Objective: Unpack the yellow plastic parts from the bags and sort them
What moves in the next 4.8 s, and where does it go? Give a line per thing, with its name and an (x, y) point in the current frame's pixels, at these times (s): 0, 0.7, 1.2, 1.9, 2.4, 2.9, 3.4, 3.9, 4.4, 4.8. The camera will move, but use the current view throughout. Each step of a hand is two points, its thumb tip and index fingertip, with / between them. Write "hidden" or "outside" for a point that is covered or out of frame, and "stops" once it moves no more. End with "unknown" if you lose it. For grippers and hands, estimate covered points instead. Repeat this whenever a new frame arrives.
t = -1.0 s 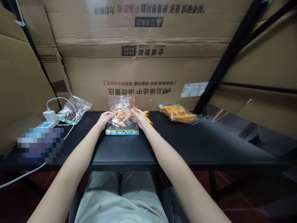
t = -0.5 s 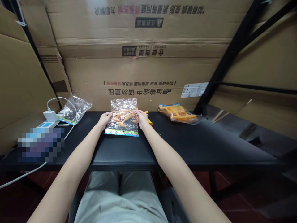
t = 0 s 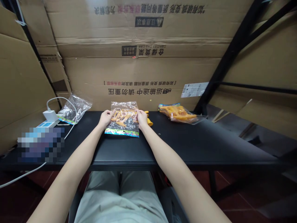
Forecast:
clear plastic bag with colorful header: (123, 119) (124, 119) (125, 118) (123, 116) (121, 118) (122, 118) (121, 122) (121, 125) (126, 115) (124, 111)
left hand: (115, 111)/(111, 116) (115, 108)/(110, 117) (118, 113)/(111, 117) (113, 109)/(109, 114) (110, 109)/(109, 113) (110, 109)/(108, 115) (106, 109)/(105, 115) (103, 108)/(103, 113) (116, 111)/(114, 117) (111, 109)/(108, 117)
right hand: (136, 108)/(135, 112) (135, 106)/(136, 111) (136, 106)/(136, 111) (135, 108)/(136, 109) (133, 109)/(133, 109) (133, 109)/(133, 110) (130, 112)/(130, 112) (129, 113)/(129, 113) (139, 107)/(138, 108) (137, 107)/(135, 110)

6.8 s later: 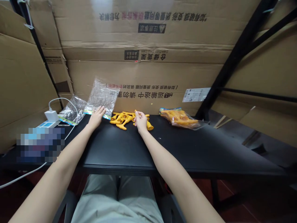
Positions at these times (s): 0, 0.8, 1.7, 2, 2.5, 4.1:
clear plastic bag with colorful header: (102, 99) (76, 108) (76, 109) (75, 109) (82, 105) (75, 112)
clear plastic bag with colorful header: (73, 111) hidden hidden hidden (79, 108) hidden
left hand: (99, 116)/(107, 110) (88, 119)/(81, 115) (86, 121)/(89, 121) (84, 120)/(85, 119) (86, 117)/(89, 115) unknown
right hand: (135, 109)/(135, 113) (129, 118)/(126, 118) (128, 118)/(125, 119) (128, 119)/(125, 119) (128, 119)/(125, 119) (175, 118)/(168, 117)

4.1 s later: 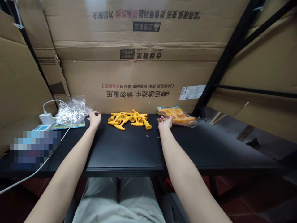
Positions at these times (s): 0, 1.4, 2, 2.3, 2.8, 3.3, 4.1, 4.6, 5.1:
clear plastic bag with colorful header: (177, 116) (172, 116) (132, 111) (128, 114) (127, 114) (128, 116) (123, 113) (127, 112) (123, 111)
right hand: (172, 117)/(166, 116) (161, 111)/(156, 113) (139, 105)/(133, 111) (135, 110)/(131, 113) (133, 110)/(131, 114) (130, 114)/(131, 111) unknown

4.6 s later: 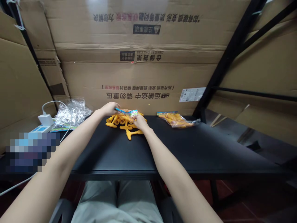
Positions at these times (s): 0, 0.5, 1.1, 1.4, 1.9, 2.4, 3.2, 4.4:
clear plastic bag with colorful header: (126, 113) (123, 112) (119, 111) (120, 109) (120, 110) (120, 107) (117, 101) (118, 109)
left hand: (118, 112)/(120, 112) (117, 111)/(114, 111) (115, 107)/(114, 108) (116, 102)/(115, 105) (117, 104)/(115, 106) (118, 100)/(116, 102) (113, 99)/(110, 98) (102, 105)/(102, 103)

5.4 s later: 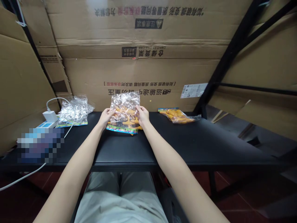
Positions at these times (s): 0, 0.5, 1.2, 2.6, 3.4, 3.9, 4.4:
clear plastic bag with colorful header: (124, 113) (126, 110) (126, 109) (130, 109) (130, 110) (122, 116) (122, 121)
left hand: (117, 109)/(114, 111) (115, 108)/(111, 114) (117, 108)/(113, 115) (117, 113)/(112, 116) (117, 111)/(113, 115) (109, 107)/(108, 114) (107, 110)/(107, 110)
right hand: (135, 104)/(137, 108) (138, 102)/(140, 107) (140, 103)/(140, 108) (145, 103)/(146, 108) (146, 103)/(145, 107) (135, 106)/(135, 107) (133, 107)/(133, 110)

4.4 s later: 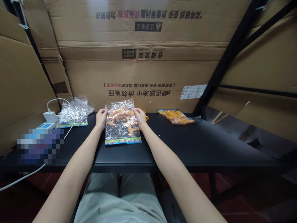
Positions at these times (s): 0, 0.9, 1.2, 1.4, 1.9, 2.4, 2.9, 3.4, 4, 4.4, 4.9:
clear plastic bag with colorful header: (122, 122) (129, 114) (134, 112) (133, 112) (113, 98) (76, 109) stops
left hand: (107, 110)/(107, 110) (117, 114)/(114, 117) (130, 130)/(130, 113) (130, 131)/(140, 123) (108, 114)/(115, 106) (83, 118)/(83, 114) unknown
right hand: (133, 108)/(133, 111) (145, 105)/(144, 105) (150, 105)/(148, 104) (152, 105)/(149, 105) (148, 105)/(145, 106) (144, 108)/(143, 108) (143, 107)/(140, 109) (138, 108)/(137, 112) (137, 122)/(138, 120) (142, 122)/(143, 121) (144, 122)/(146, 118)

